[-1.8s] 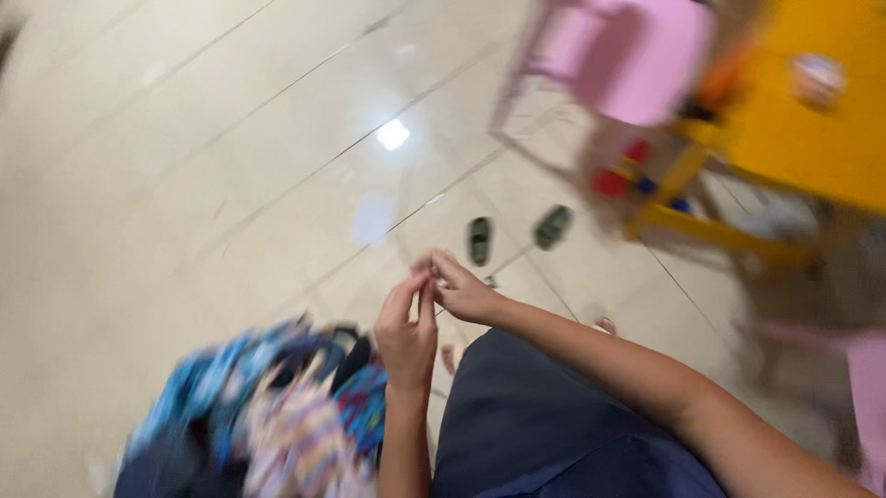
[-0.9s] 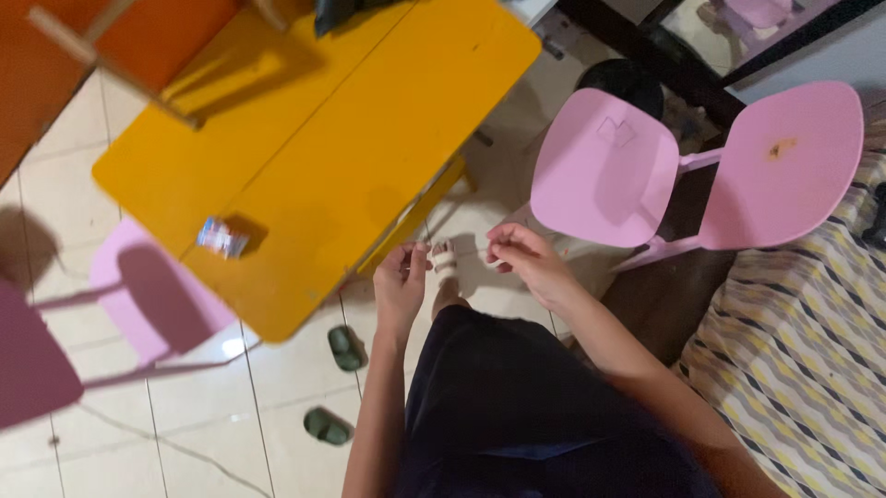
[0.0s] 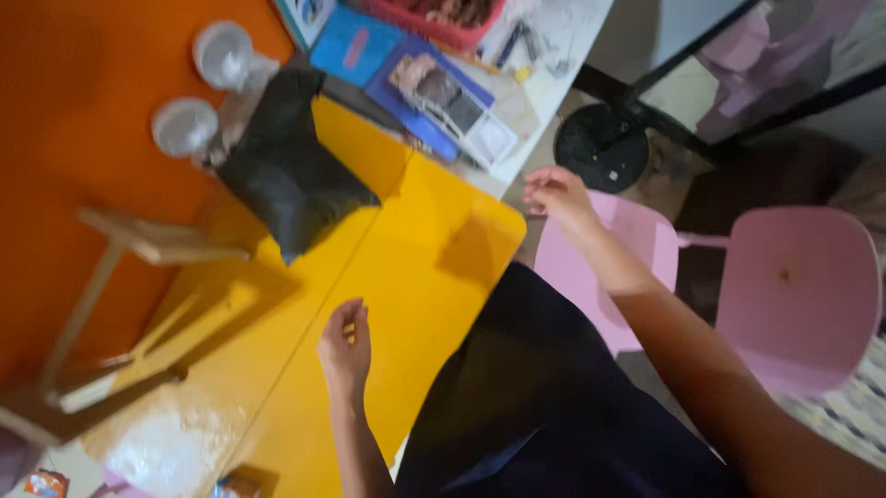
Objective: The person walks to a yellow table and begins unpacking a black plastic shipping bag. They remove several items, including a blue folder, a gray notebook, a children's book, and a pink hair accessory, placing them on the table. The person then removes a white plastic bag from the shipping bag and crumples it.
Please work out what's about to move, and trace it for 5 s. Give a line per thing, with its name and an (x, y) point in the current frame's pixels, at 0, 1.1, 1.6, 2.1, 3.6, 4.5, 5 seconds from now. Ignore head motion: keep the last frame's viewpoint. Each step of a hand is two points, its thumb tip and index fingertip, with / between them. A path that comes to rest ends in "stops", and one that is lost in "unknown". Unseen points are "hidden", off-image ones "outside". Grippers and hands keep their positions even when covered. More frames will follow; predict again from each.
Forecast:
black plastic shipping bag: (288, 173) (288, 173) (288, 173) (288, 173) (288, 173) (288, 173) (321, 216)
white sheet of paper: (509, 100) (509, 100) (509, 100) (509, 100) outside (455, 125) (409, 143)
dark blue pen: (509, 46) (509, 46) (509, 46) (529, 37) hidden hidden hidden
small gray stapler: (534, 43) (534, 43) (557, 28) (579, 17) hidden hidden hidden
left hand: (360, 310)/(357, 302) (474, 213)/(473, 204) (529, 131)/(528, 115) (523, 108)/(507, 104) (470, 28)/(471, 23) (299, 189)/(276, 176) (267, 237)/(255, 233)
right hand: (533, 194)/(530, 183) (552, 90)/(549, 100) (540, 89)/(552, 93) (554, 70)/(554, 80) outside (462, 134)/(446, 115) (417, 118)/(407, 125)

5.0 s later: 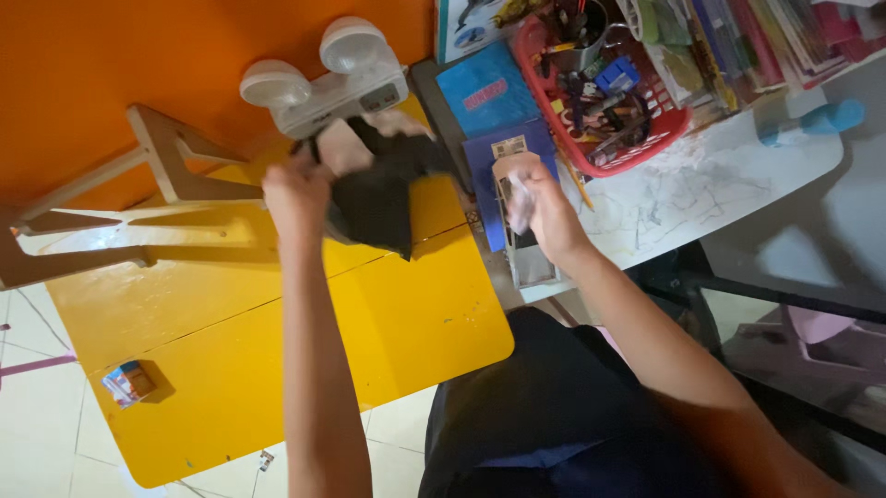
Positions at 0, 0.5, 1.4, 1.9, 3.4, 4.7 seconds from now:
black plastic shipping bag: (371, 183) (387, 248) (372, 243) (362, 255) (294, 335) (288, 330)
silver toy pickup truck: (523, 221) (523, 221) (523, 221) (528, 213) (349, 154) (349, 154)
dark blue folder: (509, 180) (509, 180) (509, 180) (509, 180) (528, 186) (481, 112)
white sheet of paper: (521, 202) (353, 257) (344, 267) (339, 272) hidden hidden
left hand: (322, 173)/(313, 162) (338, 290)/(329, 261) (357, 294)/(331, 271) (322, 304)/(305, 281) (279, 387)/(265, 368) (273, 374)/(267, 363)
right hand: (531, 178)/(517, 177) (373, 290)/(361, 287) (343, 301)/(335, 285) (512, 257)/(557, 194) (553, 231)/(557, 234) (517, 146)/(516, 152)

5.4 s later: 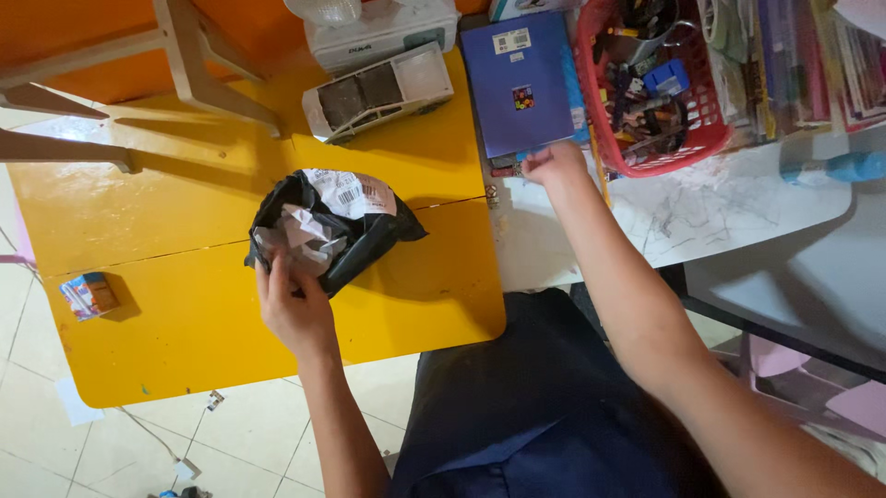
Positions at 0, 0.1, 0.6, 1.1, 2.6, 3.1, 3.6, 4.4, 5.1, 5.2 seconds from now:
black plastic shipping bag: (328, 230) (326, 230) (307, 249) (266, 284) (283, 291) (312, 275) (312, 269) (339, 262) (346, 261) (348, 263)
dark blue folder: (518, 83) (519, 86) (521, 78) (527, 117) (338, 181) stops
light blue notebook: (576, 104) (577, 108) (583, 103) (596, 132) (408, 173) stops
small metal trinket: (493, 196) (493, 196) (493, 196) (493, 196) (493, 196) (496, 202) (594, 171) (669, 121) hidden hidden
left hand: (295, 269)/(284, 248) (291, 270)/(280, 248) (271, 293)/(256, 271) (228, 331)/(214, 315) (247, 340)/(233, 318) (274, 318)/(259, 295) (275, 314)/(262, 290) (296, 304)/(287, 277) (301, 304)/(294, 280) (301, 305)/(295, 280)
right hand: (546, 129)/(540, 135) (549, 133)/(543, 138) (549, 115)/(549, 124) (561, 161)/(586, 138) (513, 182)/(529, 173) (501, 215)/(495, 184) (573, 176)/(585, 167) (693, 114)/(664, 114) (524, 184)/(517, 170) (503, 184)/(493, 172)

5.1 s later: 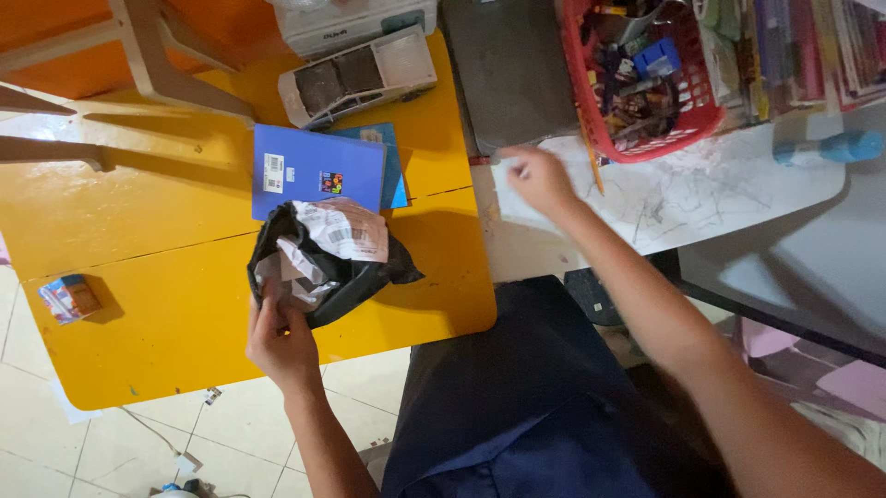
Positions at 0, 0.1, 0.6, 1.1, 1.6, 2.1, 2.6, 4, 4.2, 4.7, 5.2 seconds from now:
black plastic shipping bag: (328, 259) (331, 260) (327, 261) (348, 251) (353, 278) (311, 306) (310, 306) (277, 332) (280, 332) (270, 377) (233, 476)
gray notebook: (512, 73) (512, 73) (512, 73) (512, 73) (512, 73) (510, 59) (515, 99) (324, 188) stops
Animals children's sound book: outside outside outside outside outside outside outside outside outside outside (215, 266)
left hand: (284, 304)/(274, 280) (284, 305)/(276, 280) (280, 303)/(276, 281) (314, 294)/(304, 270) (298, 324)/(282, 298) (260, 358)/(241, 336) (259, 356)/(241, 334) (226, 390)/(209, 370) (227, 392)/(211, 369) (223, 443)/(200, 426) outside
right hand: (510, 171)/(503, 157) (490, 172)/(478, 159) (552, 148)/(556, 140) (431, 249)/(413, 228) (525, 132)/(520, 139) (529, 97)/(524, 95) (541, 147)/(539, 136) (575, 12)/outside (591, 16)/outside (641, 32)/outside (309, 169)/(308, 155)

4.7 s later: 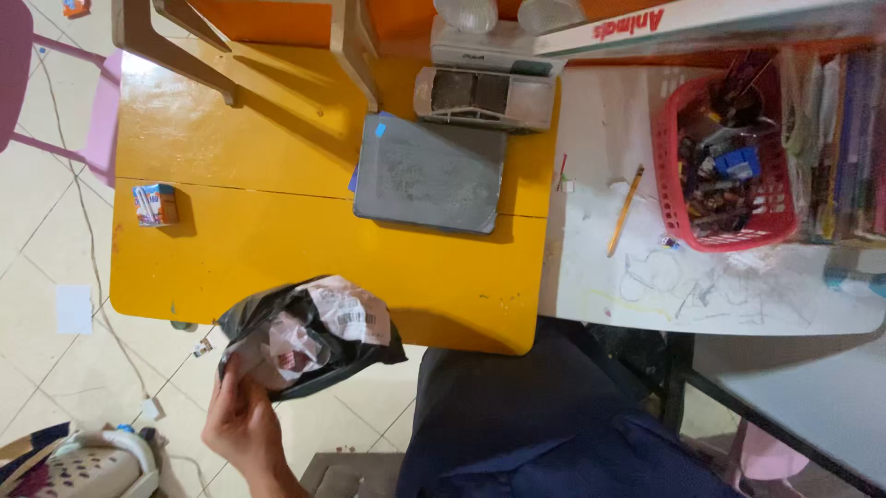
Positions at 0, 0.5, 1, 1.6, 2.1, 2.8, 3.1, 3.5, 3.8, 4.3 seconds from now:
black plastic shipping bag: (307, 335) (243, 417) (265, 371) (373, 322) (487, 313) (473, 302) (477, 302) (477, 302) (479, 303) (487, 294)
Animals children's sound book: (678, 25) (339, 210) (274, 237) (244, 232) stops
left hand: (248, 381)/(235, 358) (190, 483)/(177, 452) (196, 430)/(175, 410) (311, 353)/(306, 323) (420, 323)/(418, 294) (412, 318)/(408, 292) (415, 315)/(415, 291) (414, 315)/(413, 289) (416, 314)/(416, 286) (433, 317)/(443, 281)
right hand: (742, 137)/(768, 108) (423, 161)/(424, 149) (322, 213)/(321, 206) (562, 196)/(573, 191) (536, 200)/(543, 198) (548, 215)/(556, 202) (571, 216)/(570, 203) (573, 209)/(565, 205) (582, 198)/(571, 194) (453, 311)/(448, 293)

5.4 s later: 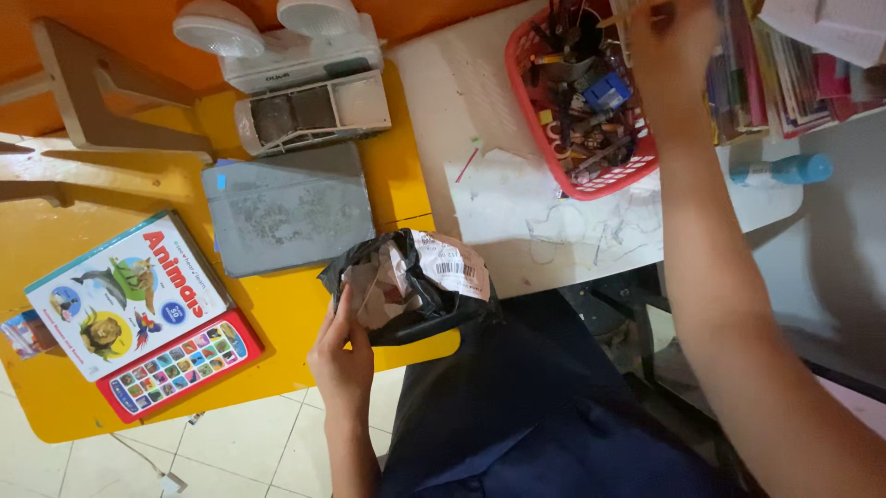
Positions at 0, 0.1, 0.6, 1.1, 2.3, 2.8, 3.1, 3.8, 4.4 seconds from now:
black plastic shipping bag: (408, 286) (408, 289) (408, 287) (409, 286) (407, 284) (408, 284) (409, 286) (406, 306) (407, 300)
green picture booklet: (660, 40) (660, 40) (660, 40) (660, 40) (660, 40) (693, 19) (715, 19) (300, 201) (300, 201)
yellow pencil: (626, 15) (604, 31) (599, 35) (599, 35) (599, 35) hidden hidden hidden hidden
left hand: (353, 322)/(345, 286) (352, 324)/(345, 286) (355, 323)/(347, 286) (353, 323)/(347, 286) (353, 321)/(345, 284) (350, 321)/(344, 283) (353, 320)/(347, 286) (355, 344)/(345, 313) (351, 338)/(346, 309)
right hand: (645, 9)/outside (633, 19)/outside (515, 158)/(505, 150) (485, 169)/(484, 168) (548, 133)/(561, 121) (714, 13)/(732, 6) (729, 50)/(747, 17) (279, 182)/(247, 146) (623, 84)/(667, 30)

